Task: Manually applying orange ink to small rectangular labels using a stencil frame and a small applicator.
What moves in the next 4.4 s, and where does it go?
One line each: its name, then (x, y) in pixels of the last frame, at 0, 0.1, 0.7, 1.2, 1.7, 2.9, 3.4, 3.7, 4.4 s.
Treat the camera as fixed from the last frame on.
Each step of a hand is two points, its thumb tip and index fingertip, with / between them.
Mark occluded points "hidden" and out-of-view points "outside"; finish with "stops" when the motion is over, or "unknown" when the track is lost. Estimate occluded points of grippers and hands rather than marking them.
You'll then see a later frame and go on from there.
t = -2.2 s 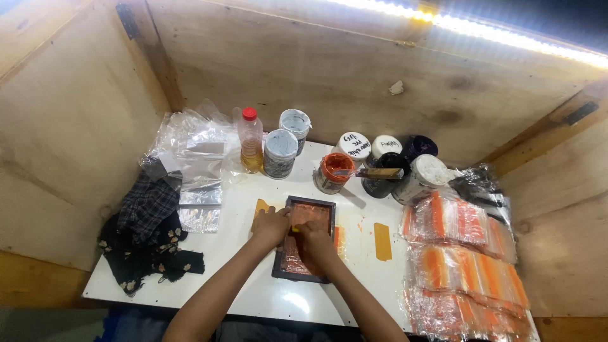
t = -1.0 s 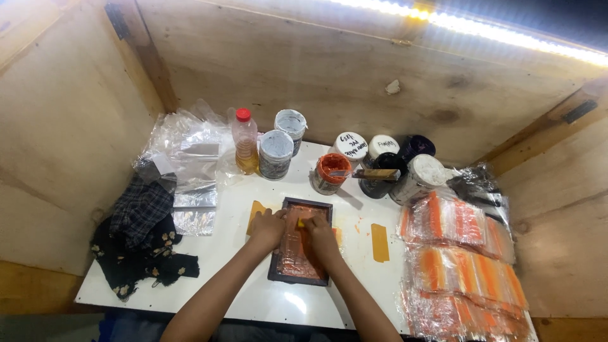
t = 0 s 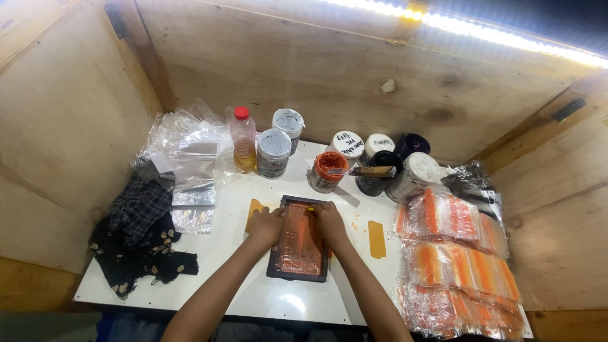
small yellow squeegee: (312, 208) (311, 211) (302, 263) (295, 208) (297, 239) (304, 207) (296, 200) stops
left hand: (270, 243)/(283, 219) (270, 242)/(282, 219) (270, 238)/(283, 219) (267, 243)/(282, 219) (269, 240)/(281, 219) (269, 243)/(281, 220) (271, 240)/(281, 221) (289, 241)/(279, 222) (284, 237)/(278, 227)
right hand: (317, 210)/(312, 207) (315, 213)/(312, 210) (305, 267)/(302, 262) (296, 213)/(296, 208) (299, 248)/(296, 240) (311, 208)/(304, 192) (355, 233)/(346, 219) (356, 242)/(346, 227) (346, 241)/(346, 227)

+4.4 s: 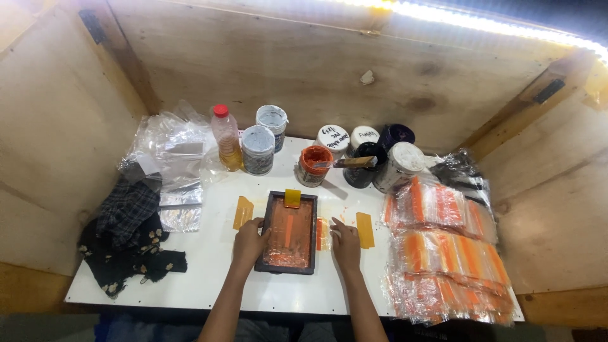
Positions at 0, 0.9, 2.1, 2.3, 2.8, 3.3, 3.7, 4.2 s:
black-framed stencil screen: (288, 233) (287, 231) (247, 227) (258, 229) stops
left hand: (270, 231)/(264, 222) (267, 229)/(262, 217) (224, 227)/(217, 216) (237, 228)/(231, 217) stops

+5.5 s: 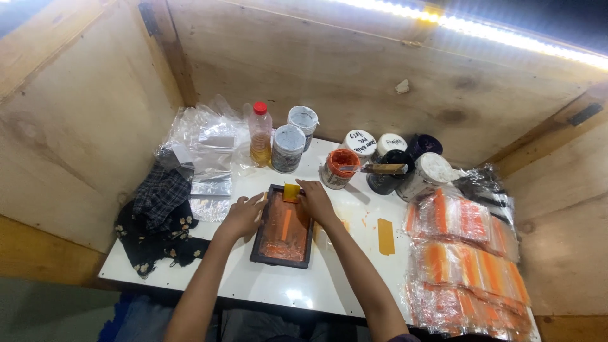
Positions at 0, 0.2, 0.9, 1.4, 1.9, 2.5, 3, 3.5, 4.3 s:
small yellow squeegee: (292, 193) (290, 191) (280, 207) (278, 241) (291, 190) (276, 228) (281, 196) (267, 204) (281, 194)
left hand: (259, 223)/(265, 204) (258, 237)/(271, 200) (254, 234)/(269, 199) (257, 238)/(270, 195) (252, 231)/(269, 199) (254, 233)/(269, 199) (255, 226)/(270, 201) stops
right hand: (300, 196)/(298, 180) (295, 193)/(291, 178) (285, 223)/(282, 215) (281, 259)/(278, 245) (288, 202)/(288, 197) (283, 247)/(281, 239) (292, 207)/(290, 203) (278, 226)/(275, 216) (292, 203)/(293, 198)

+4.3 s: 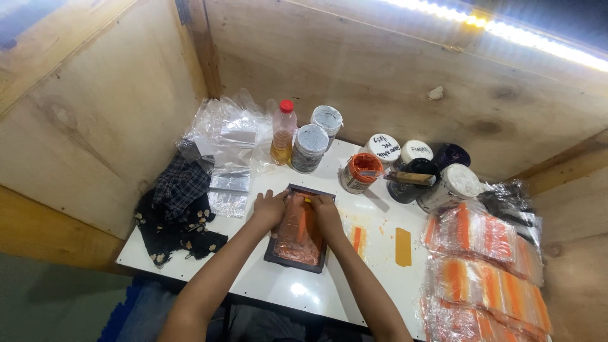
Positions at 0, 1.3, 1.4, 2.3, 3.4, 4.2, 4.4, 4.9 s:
small yellow squeegee: (308, 200) (313, 206) (314, 207) (296, 250) (295, 243) (313, 206) (311, 222) (300, 250)
right hand: (310, 204)/(310, 200) (320, 211)/(316, 203) (321, 212)/(317, 204) (307, 264)/(301, 245) (303, 254)/(297, 242) (318, 210)/(314, 206) (316, 228)/(313, 222) (301, 258)/(301, 248)

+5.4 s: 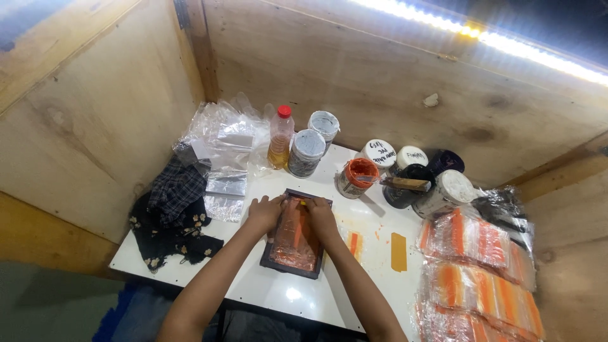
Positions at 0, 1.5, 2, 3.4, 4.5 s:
small yellow squeegee: (303, 202) (314, 206) (303, 242) (287, 249) (300, 231)
right hand: (308, 206)/(306, 202) (319, 209)/(315, 204) (301, 249)/(301, 242) (290, 260)/(288, 245) (298, 240)/(300, 233)

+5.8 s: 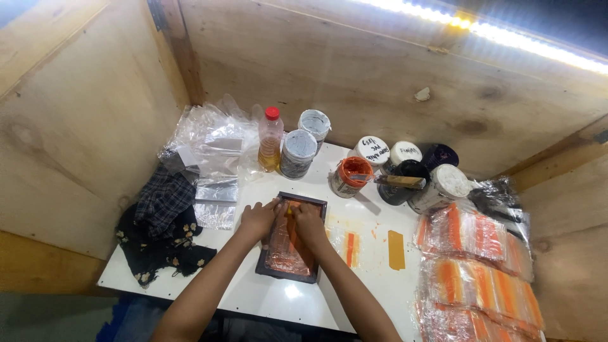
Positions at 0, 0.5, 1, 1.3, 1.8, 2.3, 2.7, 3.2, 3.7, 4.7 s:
small yellow squeegee: (291, 210) (284, 258) (303, 204) (296, 222) (287, 259) (293, 203) (289, 226) (289, 252) (302, 212) (300, 208)
right hand: (297, 215)/(292, 209) (287, 267)/(285, 251) (307, 209)/(304, 203) (300, 229)/(299, 222) (293, 268)/(288, 255) (298, 207)/(298, 203) (291, 238)/(290, 227) (284, 261)/(281, 259) (308, 216)/(306, 212) (301, 211)/(299, 208)

